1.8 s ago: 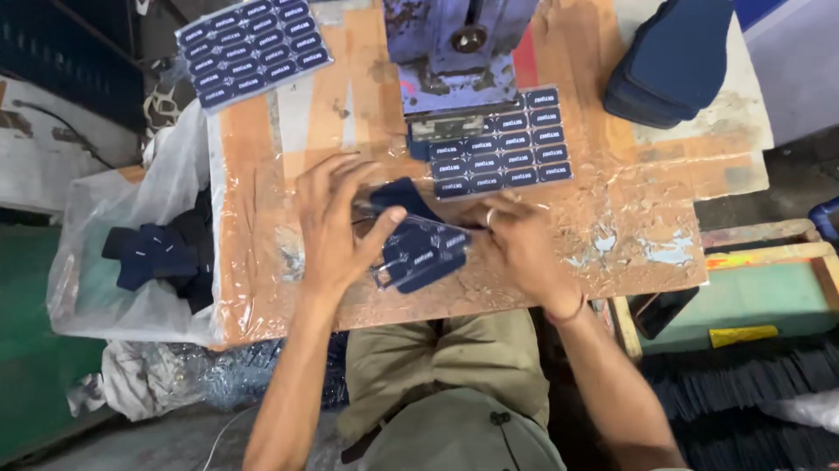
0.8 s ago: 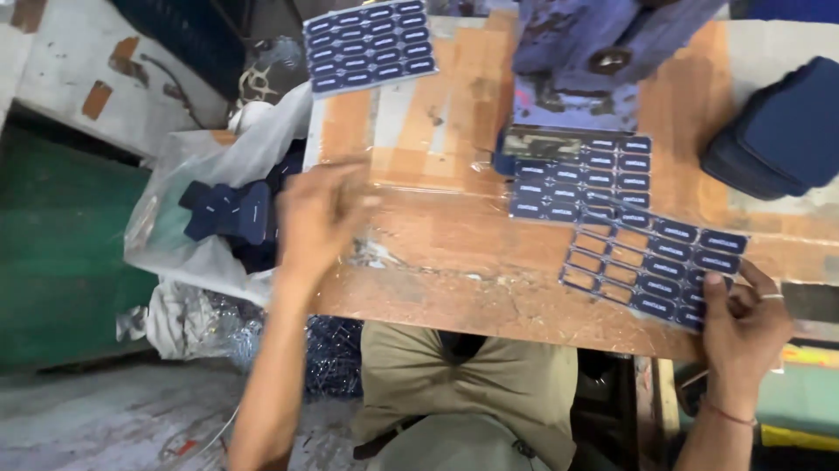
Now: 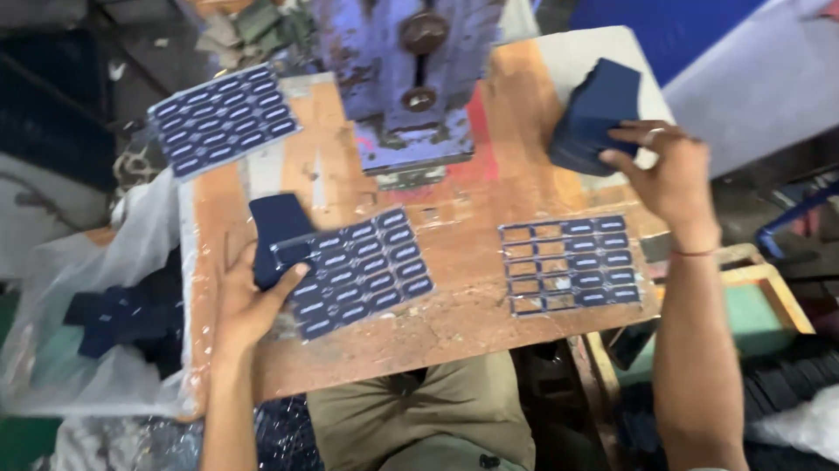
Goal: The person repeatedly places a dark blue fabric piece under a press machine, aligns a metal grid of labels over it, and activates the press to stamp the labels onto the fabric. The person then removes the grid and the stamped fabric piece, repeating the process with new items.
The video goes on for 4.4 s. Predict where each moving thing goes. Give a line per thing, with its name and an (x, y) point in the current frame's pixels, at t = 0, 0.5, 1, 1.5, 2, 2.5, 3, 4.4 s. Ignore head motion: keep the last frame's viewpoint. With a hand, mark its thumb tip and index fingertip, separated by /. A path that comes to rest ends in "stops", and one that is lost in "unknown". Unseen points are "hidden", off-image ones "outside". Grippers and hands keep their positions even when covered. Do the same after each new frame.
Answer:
half-used label grid sheet: (569, 266) (569, 266) (569, 266) (559, 278) (397, 221) stops
nearly full label grid sheet: (354, 272) (248, 301) (253, 302) (253, 302) (253, 302) (253, 302) (253, 302) (415, 291)
dark blue fabric piece: (282, 239) (182, 272) (193, 268) (193, 268) (193, 268) (193, 268) (193, 268) (362, 280)
dark blue fabric piece: (602, 110) (405, 222) (388, 197) (389, 199) (378, 201) stops
left hand: (305, 268)/(285, 235) (308, 260)/(256, 214) (403, 251)/(388, 210) (407, 257)/(386, 212) (415, 274)/(383, 213) (401, 250)/(383, 212) (402, 252)/(387, 214) (373, 249)/(377, 267)
right hand: (607, 155)/(619, 135) (426, 313)/(435, 251) (416, 252)/(419, 212) (629, 282)/(633, 271) (447, 207)/(449, 177) (451, 210)/(451, 183) (452, 213)/(453, 187) (444, 263)/(436, 249)

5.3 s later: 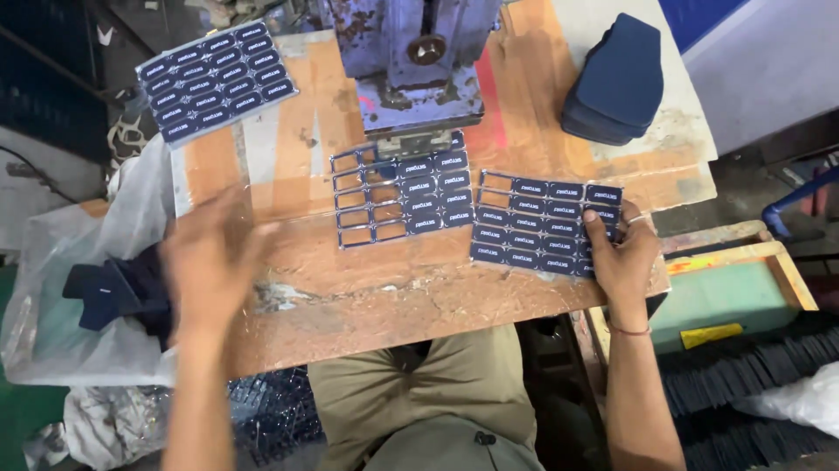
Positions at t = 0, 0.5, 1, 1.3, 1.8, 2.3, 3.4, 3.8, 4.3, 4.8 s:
half-used label grid sheet: (401, 192) (396, 209) (294, 292) (264, 290) (250, 288) stops
nearly full label grid sheet: (545, 225) (585, 242) (585, 242) (585, 242) (585, 242) (657, 261) (460, 144) (464, 141) (465, 140) (465, 147)
dark blue fabric piece: hidden hidden (266, 216) (237, 208) (242, 215) stops
dark blue fabric piece: (385, 167) (375, 150) (231, 226) hidden hidden hidden hidden hidden hidden hidden
dark blue fabric piece: (619, 71) (619, 71) (504, 166) (430, 227) (411, 164) (408, 159) (385, 168) (389, 167) (390, 166) (388, 158)
left hand: (275, 226)/(238, 185) (400, 173)/(379, 140) (289, 267)/(269, 216) (263, 258)/(206, 196) (408, 221)/(394, 178) (406, 220)/(390, 179) (409, 217)/(391, 173) (412, 218)/(396, 174) (411, 216)/(395, 173) (428, 307)/(412, 269)
right hand: (590, 212)/(602, 201) (627, 135)/(665, 95) (655, 162)/(667, 144) (441, 332)/(453, 269) (421, 221)/(426, 180) (685, 276)/(688, 271) (501, 150)/(504, 147) (504, 148)/(507, 144) (505, 150)/(509, 144) (590, 202)/(549, 202)

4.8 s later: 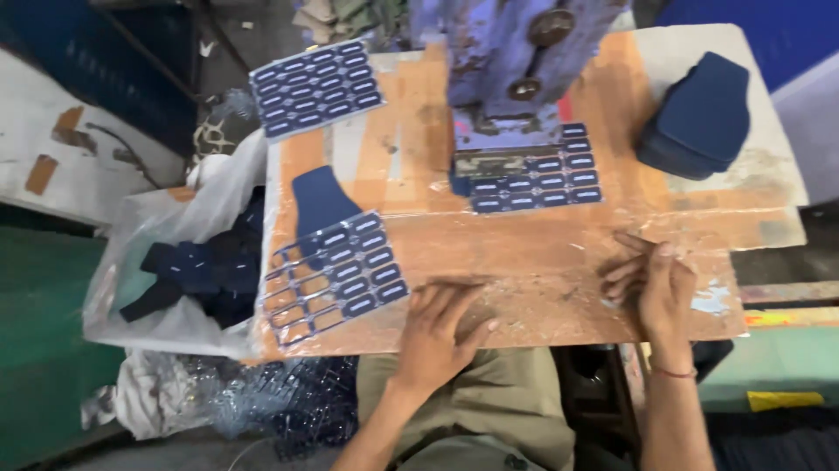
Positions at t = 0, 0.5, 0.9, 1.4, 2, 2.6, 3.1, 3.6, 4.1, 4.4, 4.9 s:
half-used label grid sheet: (336, 280) (320, 291) (396, 309) (377, 393) (634, 270) stops
dark blue fabric piece: (326, 213) (294, 223) (377, 243) (385, 257) (360, 252) (367, 254) (368, 253) (432, 266) (471, 262) stops
left hand: (492, 325)/(481, 285) (308, 256)/(289, 241) (388, 278)/(389, 268) (389, 249)/(382, 240) (364, 242)/(358, 234) (370, 242)/(362, 236) (372, 244)/(365, 233) (390, 284)/(365, 258) (456, 267)/(459, 249) (452, 260)/(456, 248) (447, 254)/(453, 246)
right hand: (667, 243)/(620, 239) (530, 294)/(531, 270) (435, 267)/(437, 255) (403, 427)/(398, 426) (577, 295)/(577, 278) (418, 292)/(395, 259) (420, 287)/(398, 263) (470, 274)/(480, 215) (510, 271)/(510, 235) (499, 276)/(505, 243) (501, 277)/(506, 241)

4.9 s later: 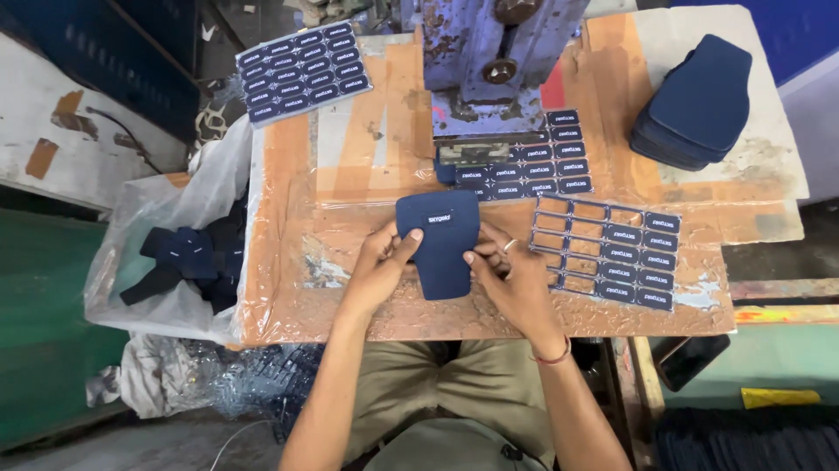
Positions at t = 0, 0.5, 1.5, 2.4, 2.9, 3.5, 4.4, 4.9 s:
nearly full label grid sheet: (522, 158) (522, 158) (522, 158) (522, 158) (522, 158) (522, 158) (521, 148) (397, 231)
dark blue fabric piece: (439, 242) (436, 242) (433, 246) (225, 252) hidden hidden hidden hidden
dark blue fabric piece: (446, 170) (446, 170) (446, 170) (446, 170) (446, 170) (446, 170) (443, 156) (331, 202)
dark blue fabric piece: (697, 97) (697, 97) (697, 97) (697, 97) (697, 97) (697, 97) (697, 97) (705, 77)
left hand: (418, 233)/(425, 225) (412, 235)/(420, 226) (417, 235)/(420, 225) (214, 261)/(172, 233) (454, 317)/(464, 285) (487, 350)/(490, 331) (454, 160)/(404, 97) (347, 235)/(336, 211)
right hand: (470, 257)/(476, 219) (470, 257)/(480, 217) (466, 262)/(481, 220) (482, 282)/(486, 263) (483, 330)/(462, 312) (471, 371)/(471, 352) (624, 254)/(628, 248) (692, 140)/(716, 108)

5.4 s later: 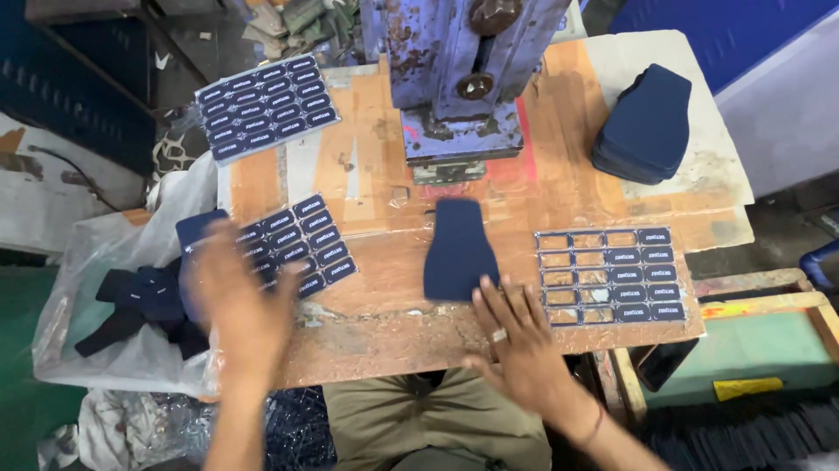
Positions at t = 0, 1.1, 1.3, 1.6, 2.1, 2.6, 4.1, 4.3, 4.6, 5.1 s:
half-used label grid sheet: (610, 276) (627, 307) (440, 234) (435, 203) stops
nearly full label grid sheet: (279, 259) (280, 267) (280, 267) (280, 267) (280, 267) (280, 267) (445, 290) (424, 470) (564, 284) (580, 276)
dark blue fabric piece: (203, 255) (219, 262) (219, 262) (219, 262) (219, 262) (219, 262) (407, 276) (419, 278) (403, 263) hidden
dark blue fabric piece: (459, 251) (451, 195) (450, 189) hidden hidden hidden (425, 196) stops
left hand: (303, 269)/(225, 224) (446, 255)/(430, 214) (451, 268)/(433, 214) (452, 267)/(430, 214) (429, 243)/(424, 212) (429, 247)/(425, 216) (410, 239)/(399, 278) (425, 253)/(427, 271) (450, 318)/(452, 282) (377, 226)/(326, 163)
right hand: (465, 361)/(479, 297) (659, 320)/(656, 305) (509, 276)/(507, 268) (493, 214)/(497, 178) (488, 226)/(496, 183) (490, 230)/(498, 187) (477, 273)/(473, 253) (484, 439)/(457, 419) (586, 299)/(599, 275) (619, 259)/(641, 229)

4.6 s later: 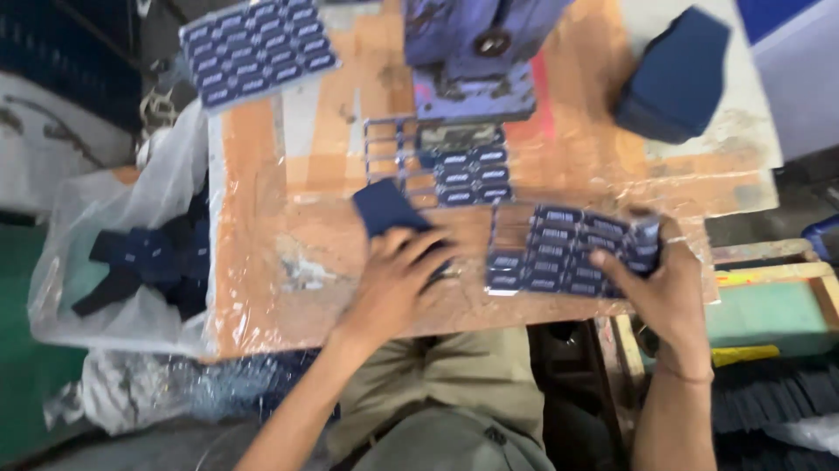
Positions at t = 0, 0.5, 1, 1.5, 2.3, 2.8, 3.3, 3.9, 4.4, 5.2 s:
half-used label grid sheet: (437, 162) (437, 162) (371, 205) (266, 247) (264, 250) (264, 250) (264, 250) (264, 250) (264, 250) (418, 313)
nearly full label grid sheet: (572, 251) (589, 243) (630, 247) (630, 247) (630, 247) (619, 230) (498, 116) (506, 111) (507, 113) (507, 119)
dark blue fabric piece: (426, 141) (426, 141) (361, 127) (247, 190) (249, 194) (249, 194) (249, 194) (249, 194) (249, 194) (385, 242)
dark blue fabric piece: (678, 71) (678, 71) (698, 56) (516, 194) (454, 147) (452, 143) (423, 143) (425, 148) stops
left hand: (450, 285)/(453, 248) (372, 185)/(313, 110) (374, 169)/(315, 89) (269, 227)/(179, 161) (447, 214)/(433, 166) (451, 212)/(432, 161) (448, 210)/(422, 154) (450, 208)/(433, 155) (452, 211)/(434, 160) (409, 284)/(369, 233)
right hand: (593, 267)/(608, 241) (632, 225)/(659, 193) (669, 124)/(703, 79) (548, 263)/(551, 235) (476, 230)/(487, 179) (664, 241)/(669, 226) (543, 127)/(546, 121) (547, 125)/(550, 126) (547, 127)/(551, 126) (458, 287)/(458, 223)

